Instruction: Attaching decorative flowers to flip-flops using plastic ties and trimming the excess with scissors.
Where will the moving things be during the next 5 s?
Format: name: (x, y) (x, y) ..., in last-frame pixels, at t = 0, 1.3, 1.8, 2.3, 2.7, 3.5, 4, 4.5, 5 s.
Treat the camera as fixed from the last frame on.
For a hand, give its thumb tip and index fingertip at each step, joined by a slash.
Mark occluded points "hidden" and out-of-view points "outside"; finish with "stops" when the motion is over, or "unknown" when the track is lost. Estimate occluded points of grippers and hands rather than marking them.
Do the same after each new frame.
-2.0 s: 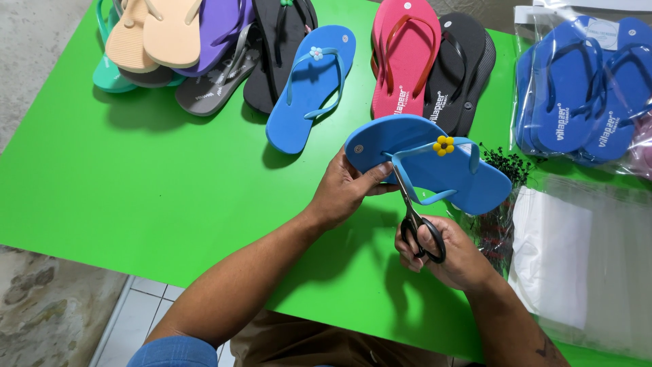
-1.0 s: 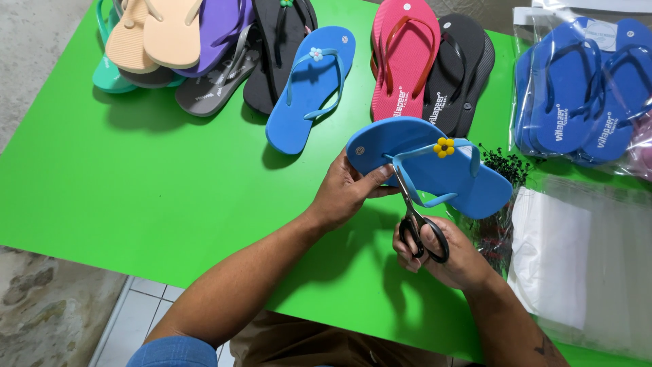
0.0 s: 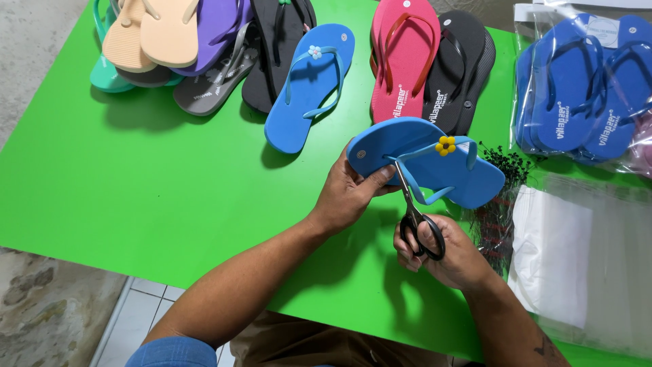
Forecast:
blue flip-flop with yellow flower: (426, 162) (390, 196) (389, 198) (401, 189) (385, 198) (378, 213) (377, 215) stops
black-handled scissors: (414, 214) (456, 190) (453, 195) (461, 206) (423, 213) (442, 212) (442, 217) (441, 219) (450, 209)
left hand: (391, 169)/(385, 140) (391, 153)/(389, 151) (385, 150)/(390, 127) (408, 179)/(408, 153) (394, 164)/(395, 156) (392, 190)/(400, 188) (393, 194)/(401, 193) (392, 196)/(399, 197) (394, 197)/(398, 199)
right hand: (421, 224)/(413, 249) (421, 203)/(439, 198) (416, 205)/(440, 200) (422, 200)/(448, 209) (396, 213)/(425, 224) (438, 239)/(473, 226) (445, 241)/(482, 233) (447, 243)/(479, 234) (441, 237)/(482, 226)

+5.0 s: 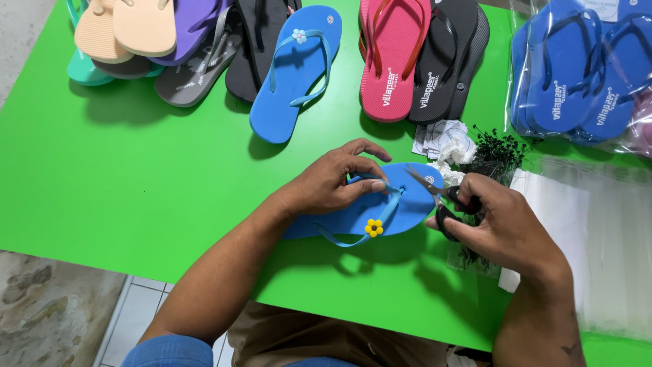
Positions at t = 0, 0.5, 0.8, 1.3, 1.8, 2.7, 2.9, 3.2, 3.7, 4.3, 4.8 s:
blue flip-flop with yellow flower: (363, 208) (363, 207) (362, 208) (363, 207) (363, 205) (363, 203) (366, 185) (381, 162) (393, 166) (393, 161) (398, 164)
black-handled scissors: (441, 196) (430, 206) (430, 207) (439, 197) (432, 207) (433, 206) (466, 175) (479, 163) (449, 178) (472, 175) (459, 189)
left hand: (382, 186)/(387, 187) (382, 185)/(388, 189) (382, 187)/(387, 190) (381, 184)/(385, 187) (380, 182)/(387, 182) (380, 175)/(386, 175) (373, 152)/(380, 148) (369, 143)/(374, 130) (358, 128)/(374, 111) (377, 158)/(388, 132) (380, 164)/(393, 137)
right hand: (432, 225)/(474, 212) (436, 231)/(469, 221) (439, 230)/(469, 222) (442, 218)/(475, 216) (430, 237)/(472, 225) (434, 228)/(470, 226) (456, 188)/(471, 198) (460, 175)/(444, 181) (417, 196)/(436, 188) (430, 190)/(433, 182) (416, 215)/(423, 195)

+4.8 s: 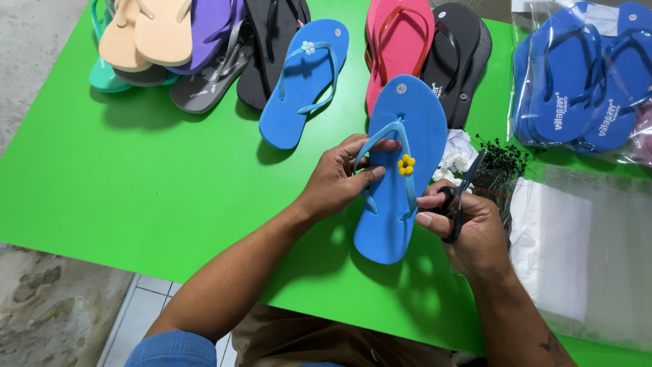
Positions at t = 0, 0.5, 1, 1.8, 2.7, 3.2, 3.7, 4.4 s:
blue flip-flop with yellow flower: (400, 169) (398, 156) (402, 150) (392, 169) (399, 183) (400, 182) (392, 179) (389, 166)
black-handled scissors: (459, 194) (472, 181) (472, 178) (400, 228) (427, 200) (427, 201) (447, 192) (450, 181)
left hand: (383, 169)/(395, 143) (386, 167)/(392, 132) (391, 178)/(392, 135) (398, 181)/(388, 143) (393, 182)/(397, 152) (392, 183)/(398, 152) (382, 162)/(389, 140) (357, 156)/(370, 117)
right hand: (417, 219)/(425, 199) (429, 201)/(435, 190) (430, 196)/(436, 185) (397, 222)/(403, 210) (404, 220)/(437, 231) (405, 220)/(435, 232) (428, 202)/(430, 213) (426, 196)/(433, 190)

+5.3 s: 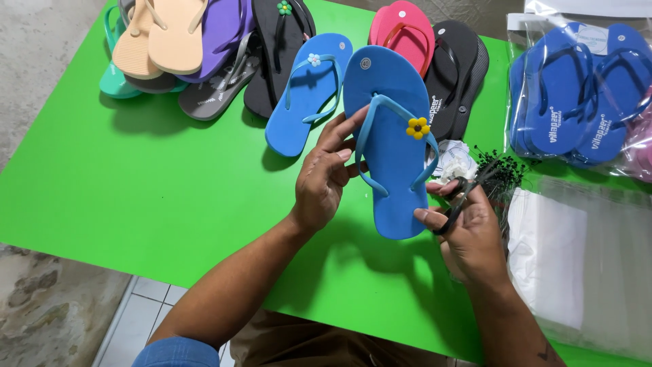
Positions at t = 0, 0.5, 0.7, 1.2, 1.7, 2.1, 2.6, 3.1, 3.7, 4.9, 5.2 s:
blue flip-flop with yellow flower: (393, 143) (430, 159) (422, 148) (417, 142) (415, 149) (424, 158) (425, 159) (423, 152) (417, 150) stops
black-handled scissors: (467, 192) (572, 195) (551, 185) (526, 183) (530, 174) (543, 173) (551, 178) (536, 177) (542, 176) stops
left hand: (348, 154)/(367, 110) (371, 154)/(365, 130) (362, 147)/(353, 126) (350, 140)/(330, 100) (345, 132)/(352, 110) (347, 129)/(353, 128) (345, 135)/(349, 135) (364, 148)/(356, 124) (351, 137)/(340, 121) (349, 141)/(334, 108) (350, 140)/(333, 105)
right hand: (420, 211)/(446, 192) (532, 173)/(541, 168) (498, 177)/(520, 166) (478, 187)/(510, 173) (498, 174)/(505, 170) (516, 171)/(499, 175) (529, 171)/(512, 172) (508, 176)/(521, 170) (523, 170)/(521, 164) (519, 170)/(522, 171) (519, 170)/(522, 170)

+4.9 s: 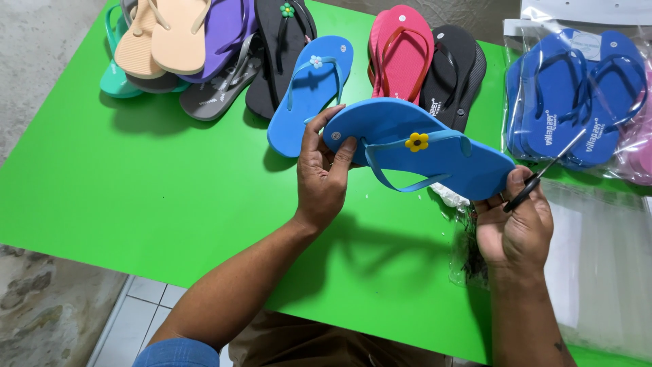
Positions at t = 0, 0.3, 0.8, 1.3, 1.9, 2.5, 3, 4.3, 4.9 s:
blue flip-flop with yellow flower: (418, 149) (419, 149) (417, 151) (374, 169) (385, 209) (388, 209) (379, 234) (400, 178) (401, 154)
black-handled scissors: (539, 175) (539, 176) (538, 176) (497, 181) (456, 191) (499, 185) (462, 184) (485, 192) (478, 198)
left hand: (352, 141)/(338, 108) (353, 141)/(337, 106) (353, 137)/(333, 102) (331, 124)/(322, 107) (384, 158)/(379, 131) (318, 115)/(386, 133) (415, 195)/(417, 194) (362, 152)/(361, 127) (379, 161)/(356, 135)
right hand: (518, 171)/(520, 172) (518, 171)/(520, 171) (515, 171)/(518, 170) (478, 183)/(470, 179) (428, 202)/(446, 183) (471, 182)/(495, 184) (430, 192)/(453, 179) (454, 195)/(468, 192) (448, 198)/(479, 195)

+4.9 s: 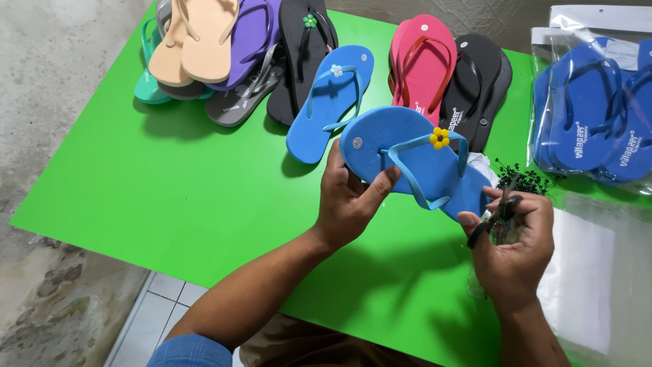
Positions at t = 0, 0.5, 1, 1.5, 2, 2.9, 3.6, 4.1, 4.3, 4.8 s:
blue flip-flop with yellow flower: (418, 165) (419, 183) (409, 189) (419, 198) (421, 199) (421, 201) (424, 204) (424, 203) (428, 196) (408, 213)
black-handled scissors: (497, 212) (478, 207) (467, 222) (471, 236) (472, 237) (474, 236) (474, 247) (478, 246) (492, 235) (489, 217)
left hand: (395, 172)/(373, 146) (423, 223)/(385, 165) (427, 238)/(381, 186) (435, 260)/(391, 204) (435, 260)/(393, 206) (436, 262)/(396, 210) (437, 264)/(400, 213) (437, 264)/(397, 212) (427, 240)/(400, 187) (377, 149)/(386, 147)
right hand: (466, 211)/(499, 209) (452, 215)/(473, 223) (449, 229)/(496, 239) (471, 240)/(513, 254) (479, 241)/(514, 256) (458, 247)/(517, 260) (464, 259)/(516, 270) (461, 260)/(521, 267) (470, 246)/(529, 259) (460, 220)/(489, 225)

